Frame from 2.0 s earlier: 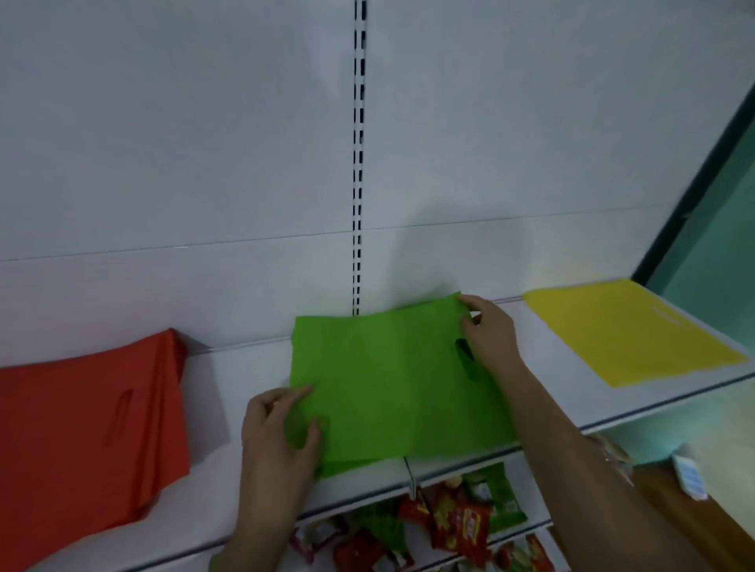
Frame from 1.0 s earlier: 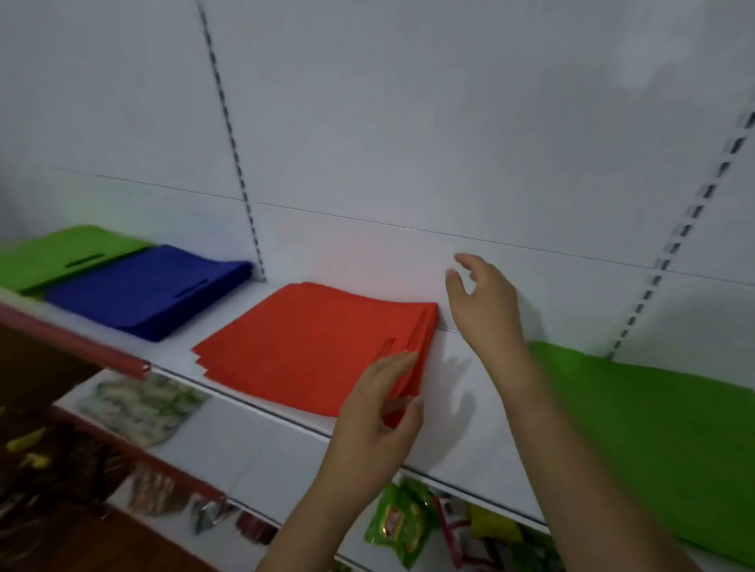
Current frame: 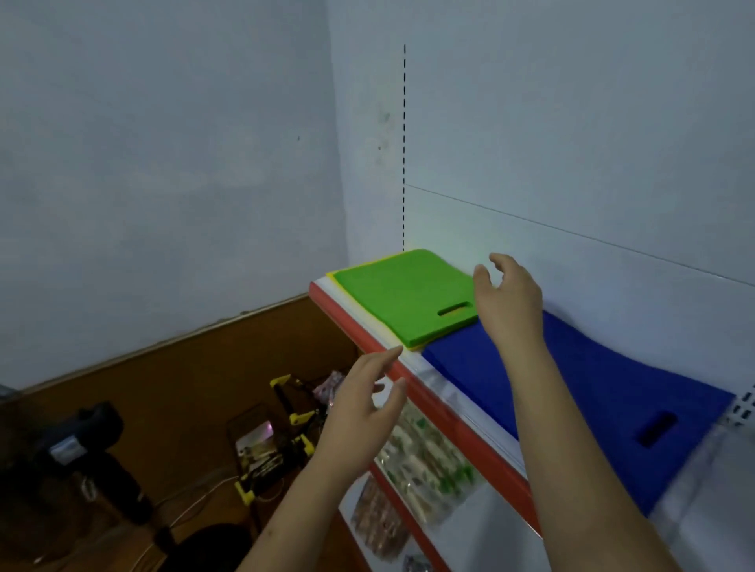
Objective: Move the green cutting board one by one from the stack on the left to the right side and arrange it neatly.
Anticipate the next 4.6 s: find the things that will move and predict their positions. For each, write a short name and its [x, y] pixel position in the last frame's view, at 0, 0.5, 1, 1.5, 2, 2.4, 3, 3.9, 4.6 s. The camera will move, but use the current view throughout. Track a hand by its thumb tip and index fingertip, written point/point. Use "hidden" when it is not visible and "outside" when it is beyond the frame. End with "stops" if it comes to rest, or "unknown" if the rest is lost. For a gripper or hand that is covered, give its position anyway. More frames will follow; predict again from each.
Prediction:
green flat bag with handle slot: [407, 292] [407, 292] [402, 287] [406, 248] [557, 368] hidden hidden hidden hidden
left hand: [405, 375]/[405, 340] [359, 287]/[357, 276] [363, 286]/[359, 277] [371, 239]/[379, 236] [473, 339]/[479, 323] outside unknown
right hand: [479, 266]/[490, 254] [442, 294]/[476, 293] [437, 286]/[470, 287] [450, 256]/[440, 261] [692, 489]/outside unknown

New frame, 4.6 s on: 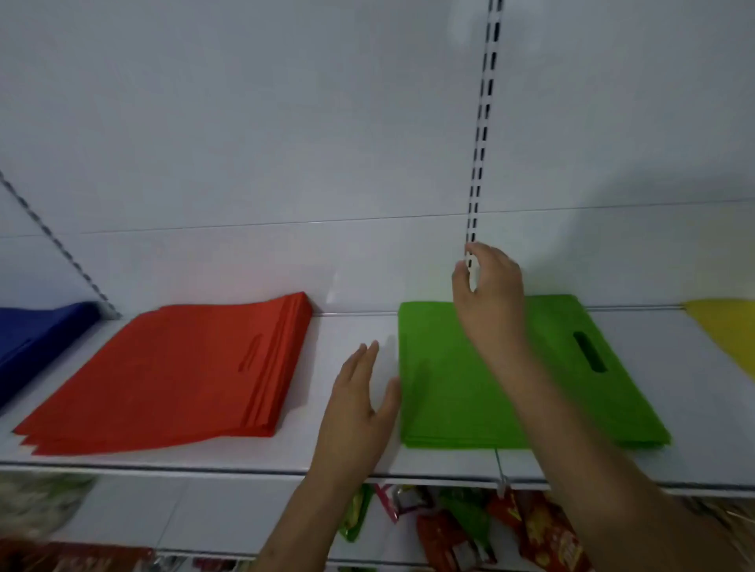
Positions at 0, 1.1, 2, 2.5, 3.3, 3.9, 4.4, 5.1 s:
green flat bag with handle slot: outside outside outside outside outside [208, 520] [459, 397] [497, 373]
left hand: [395, 376]/[373, 335] outside outside outside outside [173, 446]/[175, 418] [369, 370]/[384, 332] [421, 380]/[403, 372]
right hand: [462, 264]/[468, 248] outside outside outside outside outside [622, 419]/[650, 364] [563, 304]/[570, 289]

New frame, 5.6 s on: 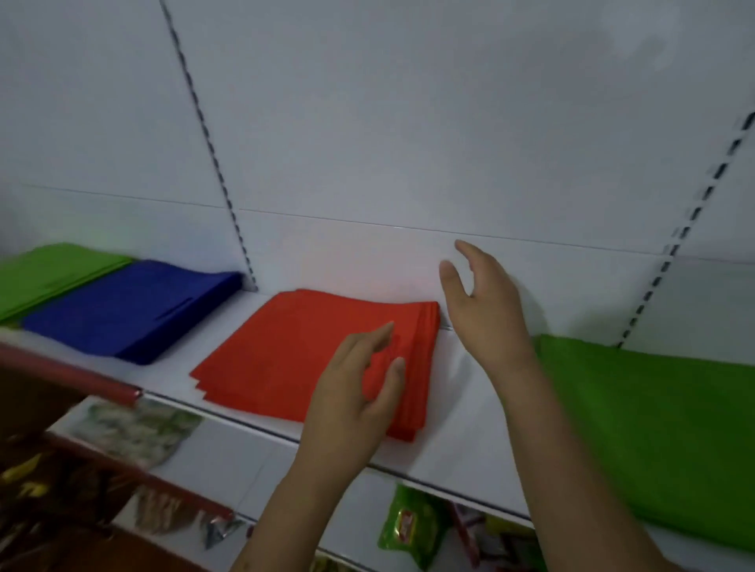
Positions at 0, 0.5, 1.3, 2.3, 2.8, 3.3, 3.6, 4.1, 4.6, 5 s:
green flat bag with handle slot: [53, 274] [53, 274] [53, 274] [46, 259] [96, 324] [327, 545] [540, 530] [670, 448] [674, 432] [674, 432]
left hand: [401, 357]/[397, 322] outside outside outside [25, 302]/[16, 287] [240, 436]/[252, 415] [425, 436]/[429, 438] [549, 414]/[530, 438] [571, 393]/[550, 409] [452, 333]/[450, 303]
right hand: [445, 263]/[458, 240] [68, 268]/[104, 243] [23, 253]/[60, 251] [22, 246]/[26, 242] [99, 314]/[101, 277] outside outside outside outside [514, 219]/[527, 199]

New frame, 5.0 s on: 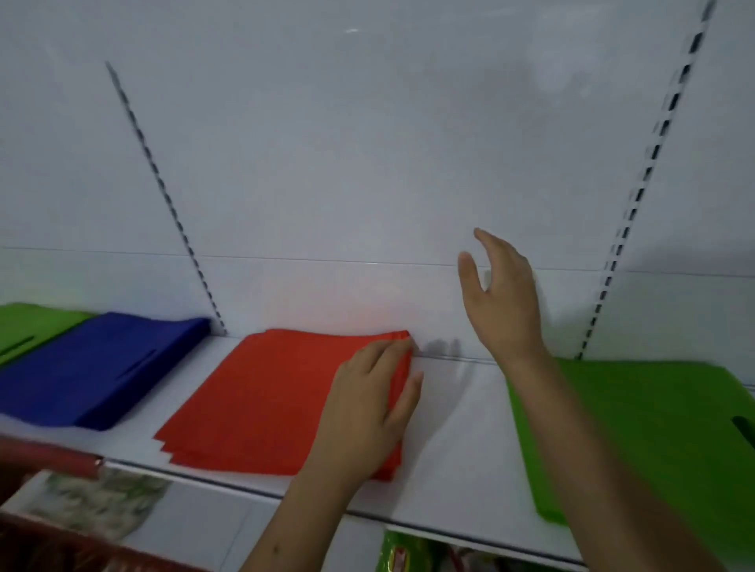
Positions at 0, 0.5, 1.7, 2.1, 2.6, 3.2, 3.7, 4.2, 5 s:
green flat bag with handle slot: [30, 328] [30, 328] [30, 328] [8, 356] outside [17, 471] outside [615, 542] [656, 445]
left hand: [416, 370]/[413, 338] [42, 384]/[73, 348] outside outside outside outside outside [474, 477]/[470, 494] [566, 468]/[526, 421]
right hand: [464, 254]/[475, 232] [98, 263]/[133, 234] [6, 294]/[51, 279] [30, 329]/[50, 333] outside/[4, 295] [68, 448]/[115, 412] outside outside [749, 369]/[737, 376]

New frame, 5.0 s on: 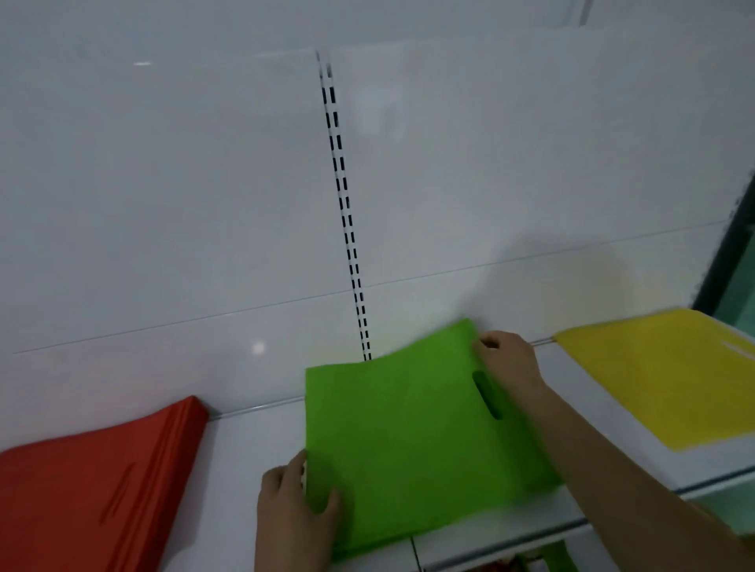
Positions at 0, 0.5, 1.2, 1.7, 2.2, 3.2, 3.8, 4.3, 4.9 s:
green flat bag with handle slot: [419, 436] [399, 433] [399, 433] [399, 433] [399, 433] [399, 433] [399, 433] [399, 433] hidden
green flat bag with handle slot: outside outside outside outside outside outside outside outside [372, 473]
left hand: [343, 495]/[311, 458] [343, 473]/[313, 434] outside unknown
right hand: [475, 344]/[472, 351] [432, 336]/[439, 323] outside outside outside outside outside outside [486, 391]/[490, 387]

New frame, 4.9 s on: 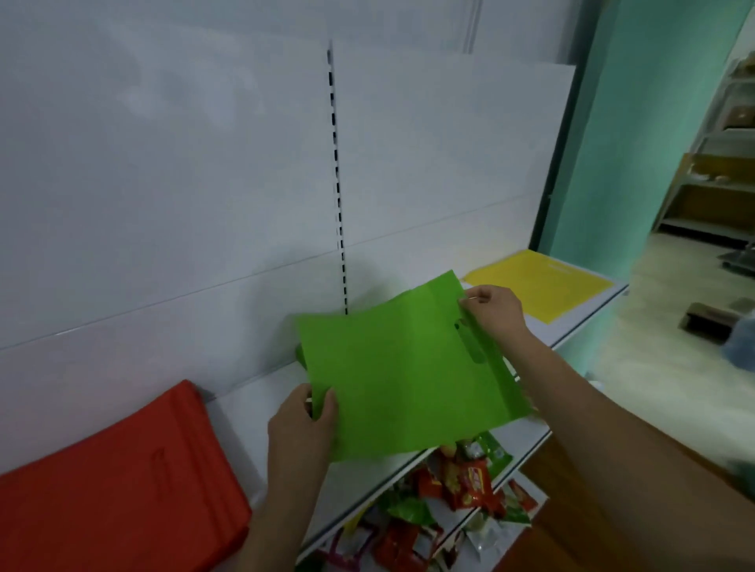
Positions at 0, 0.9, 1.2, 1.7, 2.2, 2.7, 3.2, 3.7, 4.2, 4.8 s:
green flat bag with handle slot: [407, 372] [410, 346] stops
green flat bag with handle slot: hidden hidden hidden hidden hidden hidden hidden hidden outside [385, 466]
left hand: [327, 391]/[326, 400] [357, 379]/[328, 361] [287, 407]/[240, 389] unknown
right hand: [462, 300]/[462, 299] [393, 286]/[398, 271] [256, 291]/[258, 258] unknown

